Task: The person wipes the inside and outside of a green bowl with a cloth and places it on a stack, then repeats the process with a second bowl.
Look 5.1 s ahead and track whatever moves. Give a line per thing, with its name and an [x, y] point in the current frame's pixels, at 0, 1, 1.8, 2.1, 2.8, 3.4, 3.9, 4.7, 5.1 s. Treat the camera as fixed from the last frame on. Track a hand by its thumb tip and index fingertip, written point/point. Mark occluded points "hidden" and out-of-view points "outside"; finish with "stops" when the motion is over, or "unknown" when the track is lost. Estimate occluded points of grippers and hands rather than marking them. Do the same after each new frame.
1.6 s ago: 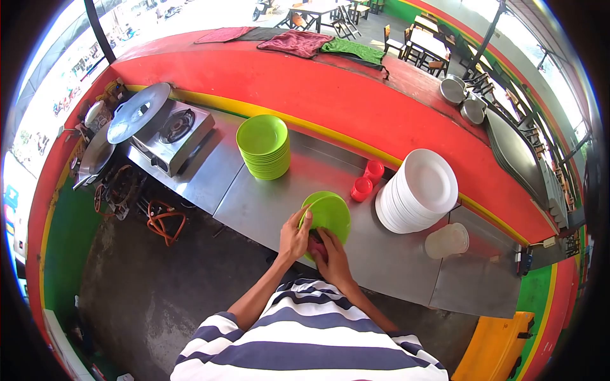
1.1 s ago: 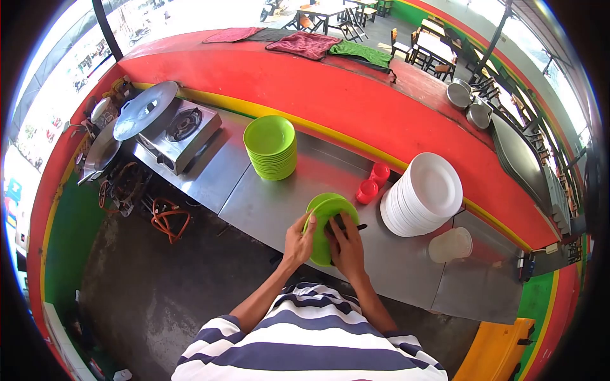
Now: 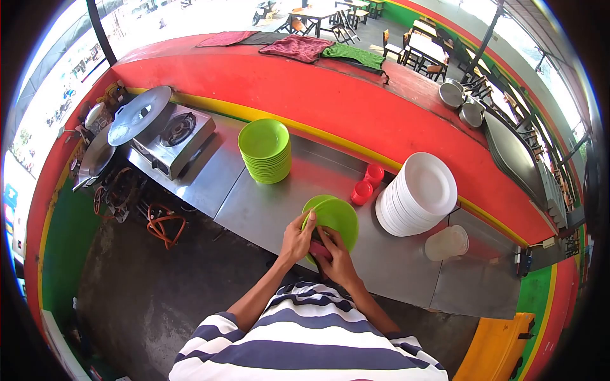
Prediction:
green plastic bowl: [330, 230] [329, 253] [319, 237] [312, 243] [284, 278] [284, 302] [280, 319] [281, 293] [279, 316]
maroon wiping cloth: [320, 249] [350, 225] [348, 228] [350, 244] [296, 260] [295, 272] [287, 296] [308, 282] [287, 293]
left hand: [312, 214]/[313, 210] [320, 227]/[319, 224] [298, 222]/[305, 215] [284, 229]/[296, 226] [258, 256]/[271, 250] [264, 283]/[273, 280] [272, 296]/[279, 289] [261, 281]/[247, 254] [275, 294]/[279, 284]
right hand: [317, 255]/[318, 228] [345, 226]/[358, 220] [345, 233]/[366, 215] [353, 231]/[352, 225] [321, 262]/[328, 250] [295, 284]/[308, 265] [285, 302]/[276, 282] [298, 281]/[308, 268] [284, 298]/[276, 278]

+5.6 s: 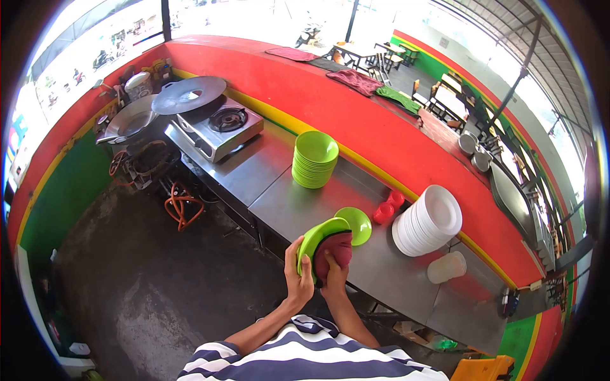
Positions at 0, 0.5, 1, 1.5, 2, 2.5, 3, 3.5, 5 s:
green plastic bowl: [320, 247] [302, 280] [293, 256] [304, 261] [297, 263] [309, 280] [322, 269] [301, 276] [300, 261]
maroon wiping cloth: [334, 252] [320, 258] [317, 259] [296, 282] [312, 264] [349, 263] [326, 294] [330, 265] [312, 280]
left hand: [306, 255]/[302, 240] [300, 252]/[301, 252] [269, 242]/[276, 241] [287, 248]/[287, 245] [277, 248]/[280, 242] [284, 250]/[298, 252] [290, 268]/[297, 272] [291, 258]/[290, 274] [281, 252]/[295, 264]
right hand: [324, 252]/[332, 244] [315, 264]/[323, 245] [312, 263]/[328, 246] [291, 278]/[290, 258] [314, 262]/[318, 246] [348, 274]/[355, 251] [347, 253]/[342, 247] [337, 261]/[329, 245] [296, 276]/[297, 265]

